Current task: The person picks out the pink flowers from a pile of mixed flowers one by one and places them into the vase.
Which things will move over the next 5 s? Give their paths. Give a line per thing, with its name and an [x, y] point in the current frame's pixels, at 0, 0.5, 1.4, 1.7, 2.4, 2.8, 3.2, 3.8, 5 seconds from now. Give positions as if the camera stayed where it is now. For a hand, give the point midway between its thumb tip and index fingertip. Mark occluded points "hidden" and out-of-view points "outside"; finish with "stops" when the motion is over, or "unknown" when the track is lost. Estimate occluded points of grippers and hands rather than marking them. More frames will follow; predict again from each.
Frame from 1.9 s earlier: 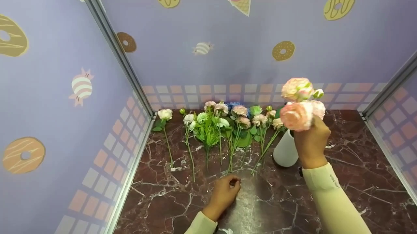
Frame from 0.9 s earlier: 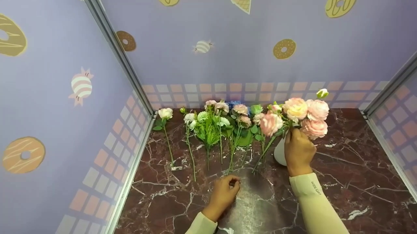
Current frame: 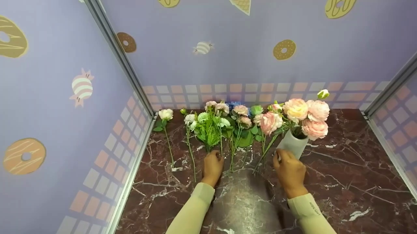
light pink peony stem with bud: [219, 118] [219, 119] [220, 119] [221, 119] [222, 119] [223, 120] [220, 120] [221, 120] [231, 125]
left hand: [220, 152] [219, 152] [220, 157] [221, 159] [225, 164] [226, 167] [227, 168] [231, 171] [238, 175]
right hand: [276, 149] [266, 162] [264, 165] [264, 166] [263, 167] [263, 167] [262, 166] [258, 163] [236, 140]

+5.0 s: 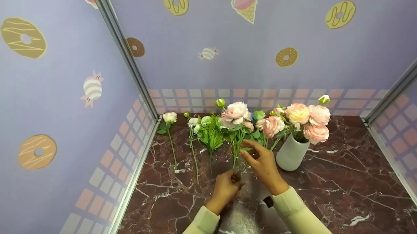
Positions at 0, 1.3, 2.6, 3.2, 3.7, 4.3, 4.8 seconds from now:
light pink peony stem with bud: [235, 127] [251, 136] [323, 109] [305, 120] [301, 123] [300, 128] [305, 129]
right hand: [239, 143] [251, 146] [319, 114] [306, 126] [299, 132] [298, 136] [302, 137]

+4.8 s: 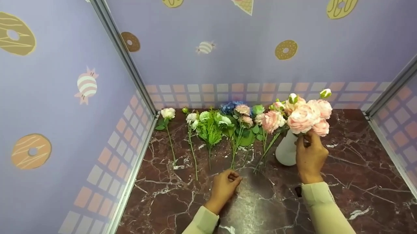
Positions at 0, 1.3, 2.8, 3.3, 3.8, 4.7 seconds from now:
peach-pink rose stem with leaves: [242, 125] [242, 125] [240, 118] [242, 119] [243, 122] [251, 126]
left hand: [238, 175] [228, 161] [233, 164] [237, 169] [240, 173] [247, 179]
right hand: [302, 131] [295, 150] [280, 159] [276, 157] [274, 157] [255, 148]

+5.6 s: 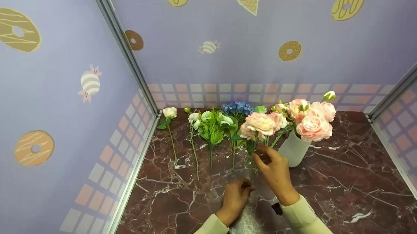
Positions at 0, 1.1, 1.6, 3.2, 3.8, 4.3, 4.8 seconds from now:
peach-pink rose stem with leaves: [258, 135] [339, 124] [325, 123] [296, 132] [287, 128] stops
left hand: [251, 184] [252, 182] [251, 181] [249, 184] [248, 180] [249, 165] [253, 162]
right hand: [251, 149] [320, 115] [316, 120] [297, 137] [295, 133] [286, 147] [278, 164]

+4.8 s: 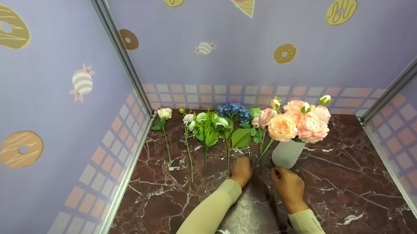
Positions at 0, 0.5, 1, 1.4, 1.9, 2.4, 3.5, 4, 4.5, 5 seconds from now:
cream-peach rose stem with bud: [268, 141] [267, 141] [267, 140] [262, 133] [259, 129] [255, 128] [245, 126] [243, 127] [242, 129] [246, 133]
left hand: [247, 163] [247, 162] [245, 165] [243, 168] [241, 170] [239, 177] [236, 183] [238, 185] [239, 185] [241, 187]
right hand: [272, 166] [270, 171] [270, 174] [270, 174] [271, 168] [267, 166] [261, 162] [257, 159] [246, 150] [248, 147]

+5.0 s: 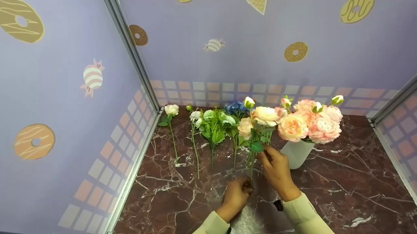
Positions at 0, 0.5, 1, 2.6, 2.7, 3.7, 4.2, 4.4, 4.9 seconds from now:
cream-peach rose stem with bud: [257, 132] [263, 134] [285, 130] [346, 129] [345, 129] hidden hidden [333, 141] [333, 140]
right hand: [256, 146] [260, 148] [278, 142] [333, 125] [332, 126] unknown

